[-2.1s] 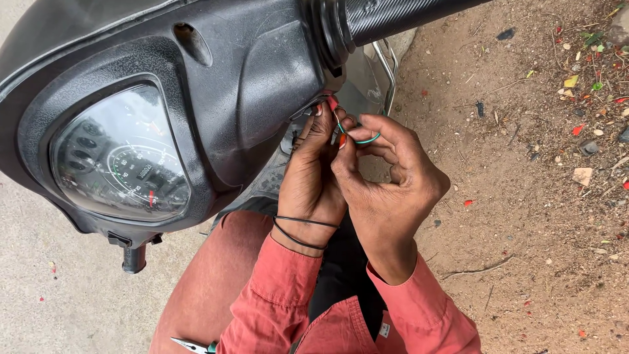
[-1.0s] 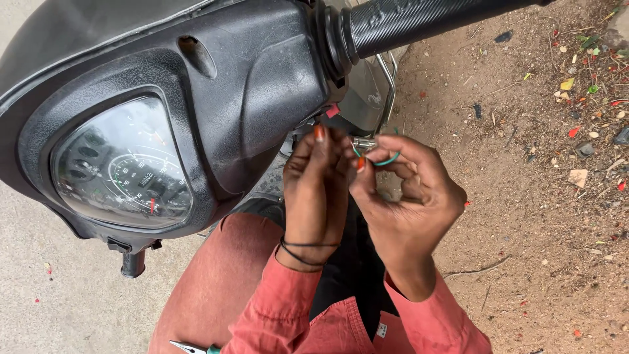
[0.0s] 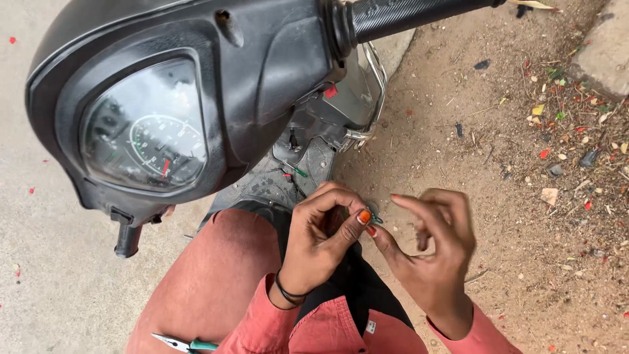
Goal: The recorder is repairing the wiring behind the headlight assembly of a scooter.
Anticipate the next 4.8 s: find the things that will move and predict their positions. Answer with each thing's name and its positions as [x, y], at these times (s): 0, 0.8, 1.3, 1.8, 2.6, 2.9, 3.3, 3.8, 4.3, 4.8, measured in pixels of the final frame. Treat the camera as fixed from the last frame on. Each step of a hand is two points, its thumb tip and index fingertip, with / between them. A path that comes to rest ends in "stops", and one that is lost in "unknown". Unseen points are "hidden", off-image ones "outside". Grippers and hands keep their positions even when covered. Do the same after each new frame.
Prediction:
short green wire: [376, 219] [396, 259] [379, 221] [399, 238] [376, 248] [369, 248] [375, 240] [395, 234] [420, 173] [373, 116]
left hand: [368, 220]/[366, 217] [358, 237]/[357, 237] [358, 243]/[361, 229] [359, 243]/[357, 235] [358, 246]/[357, 240] [359, 250]/[358, 245] [353, 256]/[351, 242] [358, 252]/[357, 247] [318, 124]/[331, 115] [312, 97]/[326, 86]
right hand: [374, 227]/[386, 201] [362, 252]/[369, 237] [389, 235]/[381, 240] [381, 246]/[376, 239] [382, 248]/[378, 228] [375, 260]/[371, 249] [372, 258]/[369, 246] [389, 261]/[391, 243] [390, 181]/[390, 170] [360, 114]/[373, 107]

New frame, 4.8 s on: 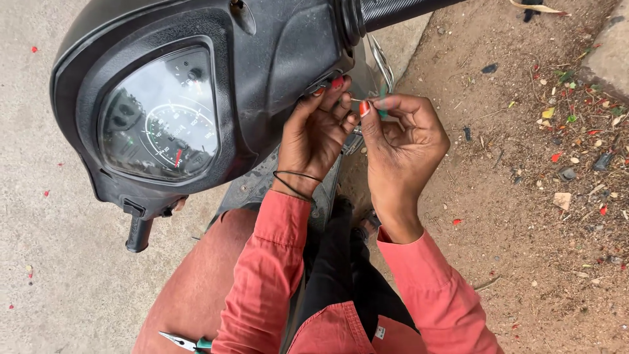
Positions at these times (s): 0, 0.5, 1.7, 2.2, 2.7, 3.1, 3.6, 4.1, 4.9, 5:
short green wire: [378, 110] [375, 102] [367, 94] [367, 95] [360, 104] [358, 104] [358, 105] [357, 104] [352, 98] [351, 99]
left hand: [316, 93]/[331, 83] [331, 84]/[346, 76] [340, 85]/[349, 75] [339, 81]/[351, 74] [342, 83]/[350, 73] [343, 80]/[352, 72] [342, 82]/[354, 76] [342, 83]/[351, 76] [340, 87]/[347, 76] [340, 87]/[346, 78]
right hand: [364, 108]/[379, 101] [358, 99]/[374, 101] [379, 90]/[400, 68] [372, 95]/[379, 85] [368, 103]/[373, 97] [367, 100]/[374, 97] [367, 102]/[373, 98] [365, 103]/[371, 100] [358, 97]/[366, 92] [358, 96]/[365, 93]

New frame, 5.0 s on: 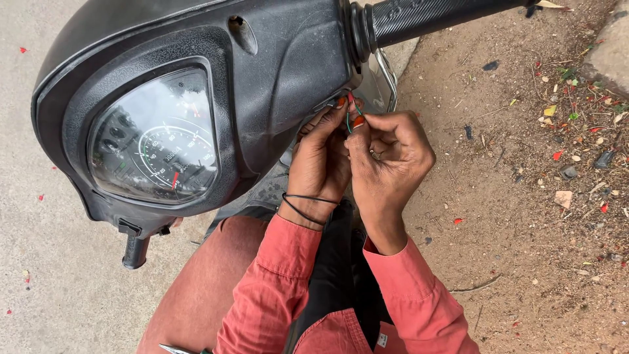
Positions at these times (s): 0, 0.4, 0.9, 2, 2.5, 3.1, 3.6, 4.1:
short green wire: [350, 124] [354, 120] [355, 135] [332, 120] stops
black scooter handlebar with speedometer: [176, 126] [176, 126] [175, 138] [186, 117] [178, 122] [188, 119] stops
left hand: [338, 110]/[344, 101] [338, 110]/[345, 104] [342, 109]/[349, 101] [119, 202]/[114, 186] [116, 200]/[124, 192] [124, 195]/[138, 195] [125, 196]/[134, 190] [127, 196]/[141, 195]
right hand: [357, 122]/[364, 119] [357, 123]/[367, 111] [405, 57]/outside [388, 32]/outside [369, 42]/outside [385, 23]/outside [383, 33]/outside [380, 27]/outside

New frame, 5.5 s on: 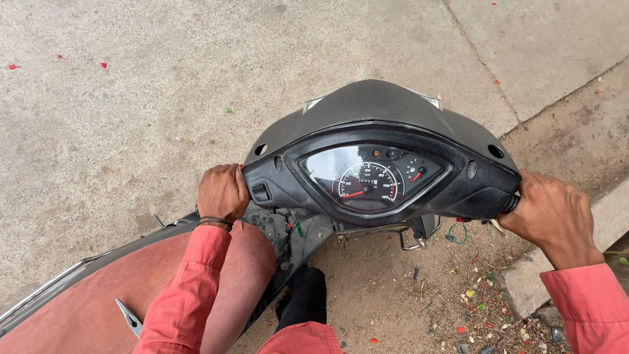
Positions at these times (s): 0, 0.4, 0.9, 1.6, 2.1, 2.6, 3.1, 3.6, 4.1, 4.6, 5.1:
black scooter handlebar with speedometer: [371, 173] [368, 174] [366, 172] [364, 169] [359, 163] [359, 163] [355, 163] [354, 161] [345, 164] [342, 161] [340, 161]
left hand: [240, 170]/[240, 171] [240, 170]/[242, 156] [238, 169]/[237, 166] [238, 169]/[236, 148] [236, 167]/[235, 168] [237, 167]/[236, 161] [235, 166]/[234, 161] [234, 164]/[233, 168] [234, 169]/[233, 167] [233, 168]/[233, 168] [231, 168]/[228, 163]
right hand: [496, 206]/[520, 186] [485, 218]/[510, 159] [503, 209]/[512, 180] [488, 210]/[514, 150] [505, 200]/[513, 179] [495, 211]/[511, 164] [500, 206]/[507, 174] [500, 204]/[508, 175] [463, 242]/[461, 239] [445, 238]/[445, 238] [457, 240]/[455, 240]

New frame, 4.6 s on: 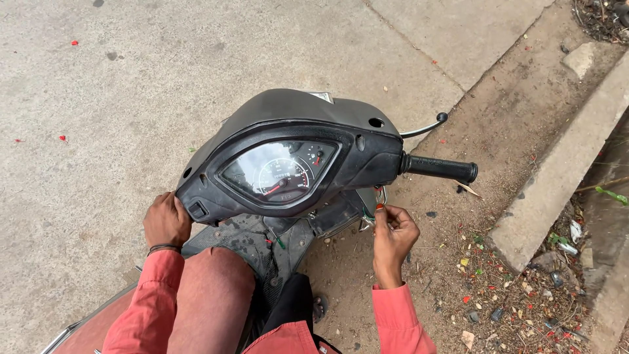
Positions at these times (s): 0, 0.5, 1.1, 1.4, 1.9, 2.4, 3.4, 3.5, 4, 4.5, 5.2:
short green wire: [378, 204] [379, 205] [389, 209] [396, 210] [403, 203] [412, 194] [409, 202] [410, 212] [409, 250] [413, 297] [407, 299]
left hand: [177, 198]/[180, 198] [175, 198]/[173, 195] [362, 190]/[371, 187] [361, 184]/[371, 183] [366, 186]/[376, 183] [376, 181]/[384, 179] [375, 186]/[384, 187] [376, 196]/[385, 199] [387, 250]/[390, 247] [404, 297]/[404, 288] [341, 258]/[340, 255]
right hand: [378, 209]/[379, 209] [386, 207]/[385, 207] [396, 215]/[395, 214] [385, 212]/[391, 208] [381, 204]/[399, 200] [386, 192]/[413, 191] [382, 201]/[407, 197] [384, 211]/[408, 207] [404, 256]/[410, 251] [403, 303]/[392, 292] [391, 307]/[395, 300]

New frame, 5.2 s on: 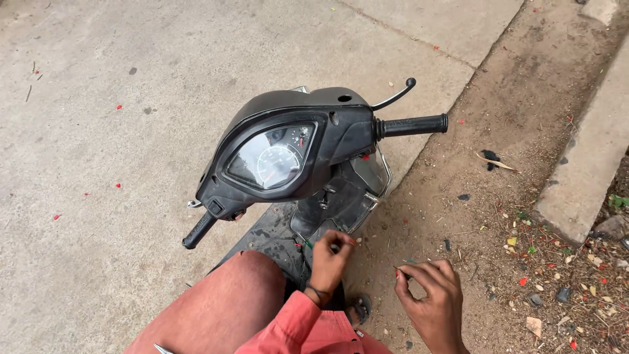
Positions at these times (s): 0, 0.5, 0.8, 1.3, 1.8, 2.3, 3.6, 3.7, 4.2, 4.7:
short green wire: [407, 263] [408, 269] [409, 274] [411, 282] [419, 333] [426, 322] [420, 306] [423, 313] outside [422, 351]
left hand: [351, 242]/[349, 240] [323, 195]/[325, 196] [337, 206]/[322, 204] [402, 289]/[399, 286] [414, 309]/[411, 304] [413, 314]/[405, 311] [401, 322]/[403, 317] [397, 316]/[397, 314] [408, 340]/[416, 330] [404, 325]/[401, 324]
right hand: [399, 278]/[403, 270] [410, 285]/[414, 279] [416, 286]/[419, 281] [409, 298]/[410, 290] [419, 316]/[417, 303] [415, 320]/[420, 316] [420, 326]/[419, 328] [422, 329]/[433, 322] [416, 332]/[411, 329] [415, 338]/[425, 330]

